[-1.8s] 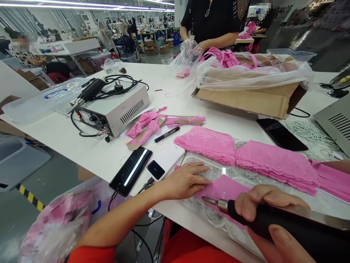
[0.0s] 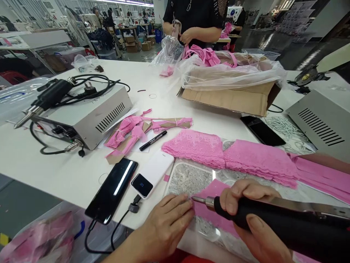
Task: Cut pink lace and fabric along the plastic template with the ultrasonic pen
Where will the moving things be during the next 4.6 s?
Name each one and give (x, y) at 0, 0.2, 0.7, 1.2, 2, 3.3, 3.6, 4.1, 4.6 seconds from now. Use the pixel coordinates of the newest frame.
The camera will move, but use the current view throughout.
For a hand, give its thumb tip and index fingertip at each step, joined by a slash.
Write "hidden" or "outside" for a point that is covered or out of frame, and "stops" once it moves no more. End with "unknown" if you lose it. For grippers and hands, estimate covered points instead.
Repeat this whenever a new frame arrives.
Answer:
black ultrasonic pen with metal tip: (284, 222) (280, 219) (330, 212) outside outside (342, 198) (332, 196) outside outside
left hand: (185, 219)/(198, 213) (185, 220)/(196, 214) (185, 217)/(198, 211) (209, 212)/(220, 201) (210, 201)/(220, 194) (214, 211)/(223, 196) (212, 210)/(222, 196) (213, 204)/(224, 194) (213, 205)/(224, 194)
right hand: (247, 211)/(248, 197) (246, 211)/(245, 198) (283, 193)/(285, 185) (293, 183)/(298, 176) outside (282, 177)/(286, 170) (274, 176)/(282, 174) outside outside

